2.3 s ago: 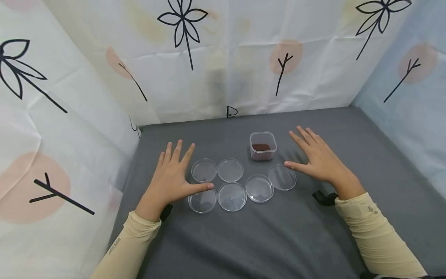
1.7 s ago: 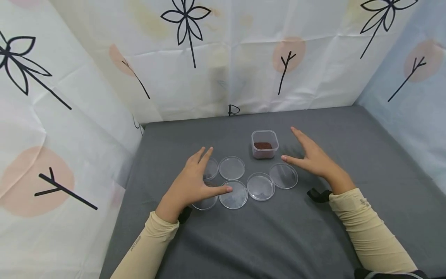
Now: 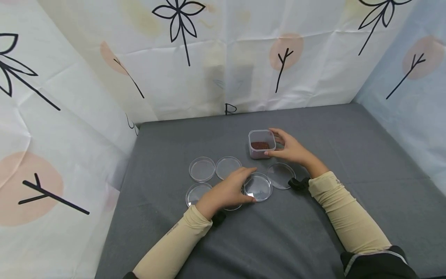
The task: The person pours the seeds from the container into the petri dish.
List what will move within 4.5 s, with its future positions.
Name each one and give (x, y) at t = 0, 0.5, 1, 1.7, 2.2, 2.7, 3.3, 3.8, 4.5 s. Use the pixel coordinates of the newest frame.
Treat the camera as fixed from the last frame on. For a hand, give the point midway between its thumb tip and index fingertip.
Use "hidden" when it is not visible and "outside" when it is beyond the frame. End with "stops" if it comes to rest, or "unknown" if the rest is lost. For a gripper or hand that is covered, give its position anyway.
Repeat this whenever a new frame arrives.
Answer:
clear square plastic seed container: (262, 144) (261, 145) (268, 143) (278, 156) (275, 165) (271, 168) (269, 168) (264, 168) (265, 168)
right hand: (267, 140) (266, 142) (272, 142) (283, 157) (279, 166) (275, 171) (270, 173) (268, 176) (267, 176)

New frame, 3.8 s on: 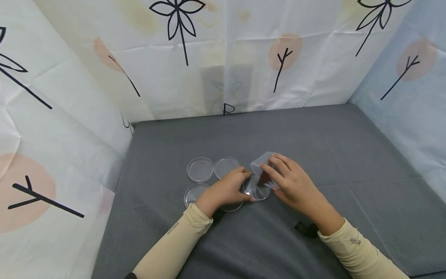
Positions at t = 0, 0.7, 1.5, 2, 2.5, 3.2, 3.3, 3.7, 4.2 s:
clear square plastic seed container: (266, 169) (266, 169) (272, 161) (270, 147) (265, 145) stops
right hand: (268, 176) (268, 177) (275, 164) (275, 147) (271, 143) (273, 144) (275, 145) (283, 154) (285, 164)

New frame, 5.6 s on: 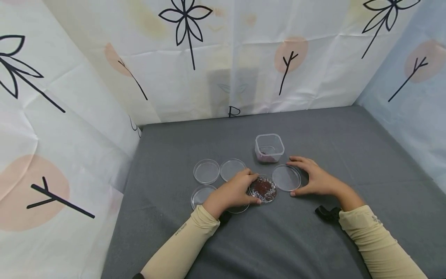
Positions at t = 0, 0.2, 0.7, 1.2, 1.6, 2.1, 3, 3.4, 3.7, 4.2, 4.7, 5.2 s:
clear round petri dish lid: (286, 177) (286, 178) (287, 178) (288, 176) (291, 172) (296, 168) (295, 168) (293, 171) (292, 172) (292, 171) (290, 172) (287, 172)
right hand: (289, 179) (289, 179) (289, 180) (290, 177) (293, 171) (299, 167) (297, 169) (295, 171) (293, 172) (291, 172) (287, 171) (284, 171)

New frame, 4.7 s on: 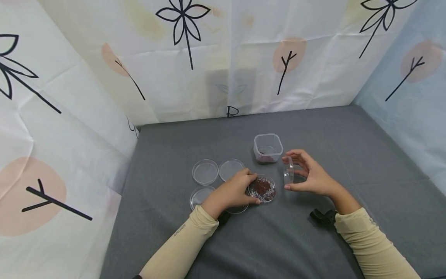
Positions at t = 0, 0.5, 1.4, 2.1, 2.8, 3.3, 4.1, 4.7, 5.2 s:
clear round petri dish lid: (289, 171) (286, 172) (282, 175) (277, 181) (273, 186) (270, 187) (266, 188) stops
right hand: (286, 170) (283, 171) (279, 175) (274, 184) (270, 192) (266, 193) (266, 192) unknown

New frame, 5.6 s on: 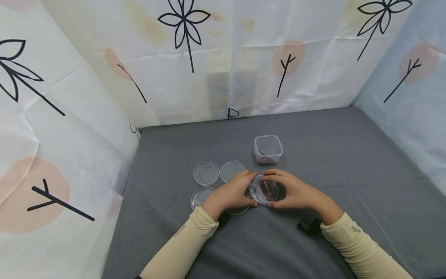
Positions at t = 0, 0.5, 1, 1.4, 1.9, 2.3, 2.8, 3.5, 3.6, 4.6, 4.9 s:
left hand: (258, 189) (258, 190) (259, 191) (259, 191) (256, 186) (248, 175) (221, 170) (201, 169) stops
right hand: (264, 193) (262, 194) (262, 194) (263, 192) (269, 177) (271, 166) (273, 154) (273, 148) stops

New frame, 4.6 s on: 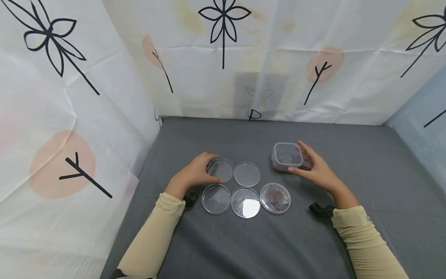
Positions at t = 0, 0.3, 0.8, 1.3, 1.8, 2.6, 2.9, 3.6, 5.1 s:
clear square plastic seed container: (287, 157) (287, 157) (286, 157) (284, 153) (268, 151) (241, 155) (233, 156) (229, 159) (226, 161)
right hand: (295, 155) (294, 154) (291, 155) (288, 152) (272, 152) (243, 154) (235, 156) (230, 157) (225, 160)

